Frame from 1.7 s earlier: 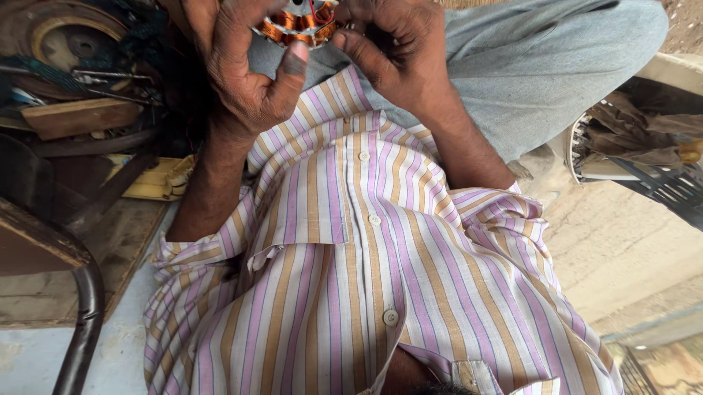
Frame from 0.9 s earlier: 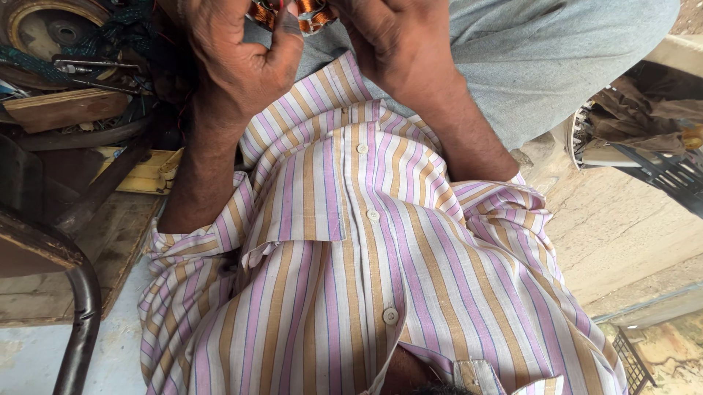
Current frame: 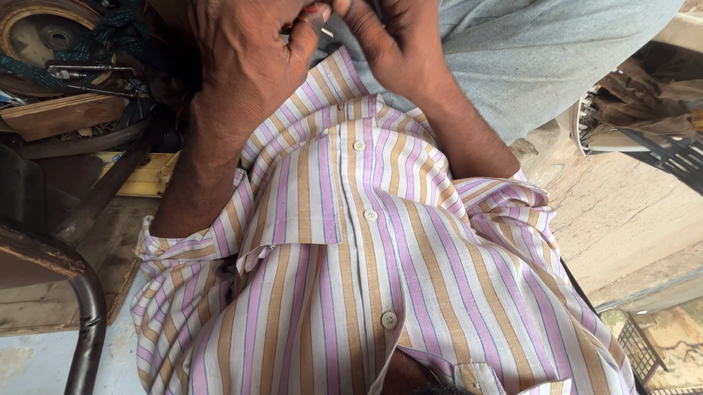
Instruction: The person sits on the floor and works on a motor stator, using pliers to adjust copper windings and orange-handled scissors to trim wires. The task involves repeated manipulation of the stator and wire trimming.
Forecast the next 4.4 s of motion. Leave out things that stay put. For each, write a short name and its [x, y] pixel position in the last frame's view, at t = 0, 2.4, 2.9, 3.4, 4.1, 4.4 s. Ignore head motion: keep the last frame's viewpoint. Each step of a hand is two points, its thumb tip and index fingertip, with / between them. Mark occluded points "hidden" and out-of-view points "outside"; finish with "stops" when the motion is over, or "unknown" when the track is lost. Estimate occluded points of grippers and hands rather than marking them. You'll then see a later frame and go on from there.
left hand: [306, 15]/[307, 10] [291, 27]/[287, 39] [283, 28]/[277, 50] [285, 26]/[280, 46] [297, 25]/[289, 39] [297, 19]/[296, 41]
right hand: [338, 5]/[329, 9] [347, 16]/[342, 27] [337, 25]/[326, 22] [329, 23]/[331, 25] [346, 24]/[348, 33] [350, 16]/[352, 38]

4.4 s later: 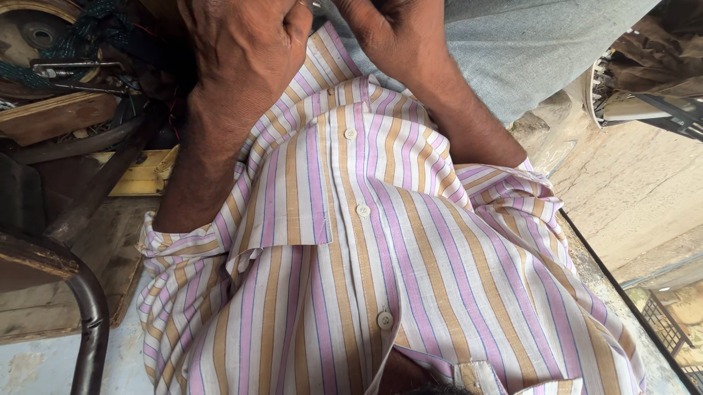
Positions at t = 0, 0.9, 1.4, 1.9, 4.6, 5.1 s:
left hand: outside/[286, 20] [280, 3]/[278, 26] [274, 11]/[279, 14] [269, 18]/[272, 32] [282, 11]/[281, 19] [276, 4]/[275, 26]

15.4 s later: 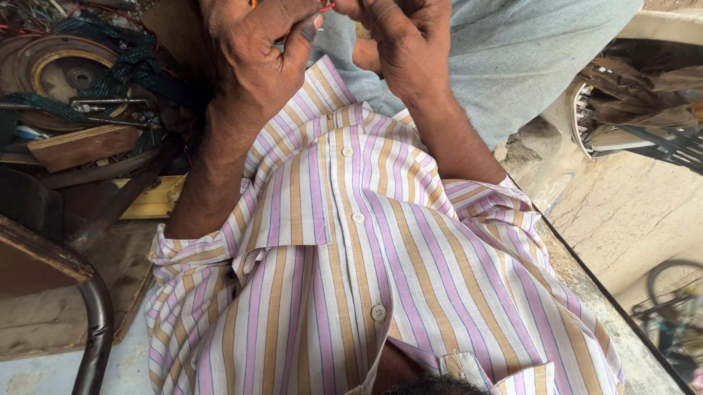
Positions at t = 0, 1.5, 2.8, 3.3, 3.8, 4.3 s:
motor stator with copper windings: [275, 3] outside outside outside outside outside
left hand: [320, 18]/[322, 7] [306, 10]/outside [279, 9]/outside [288, 5]/outside [280, 10]/outside [304, 23]/[312, 18]
right hand: outside [339, 13]/[347, 4] [299, 12]/outside outside [306, 13]/[315, 0] [324, 29]/[342, 27]

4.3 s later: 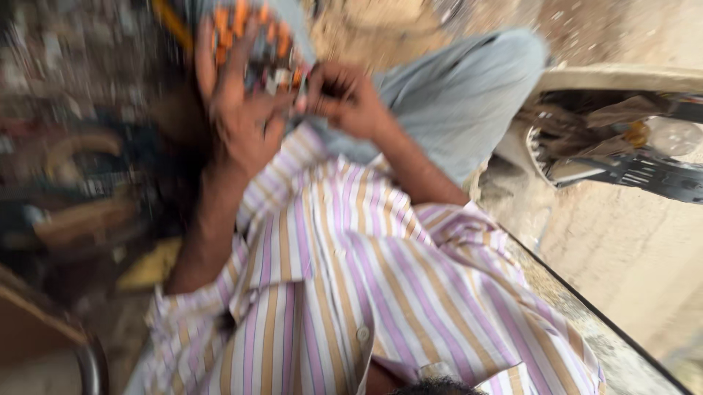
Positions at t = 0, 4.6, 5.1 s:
right hand: [303, 105]/[317, 102] [327, 85]/[329, 94] [327, 83]/[328, 95]

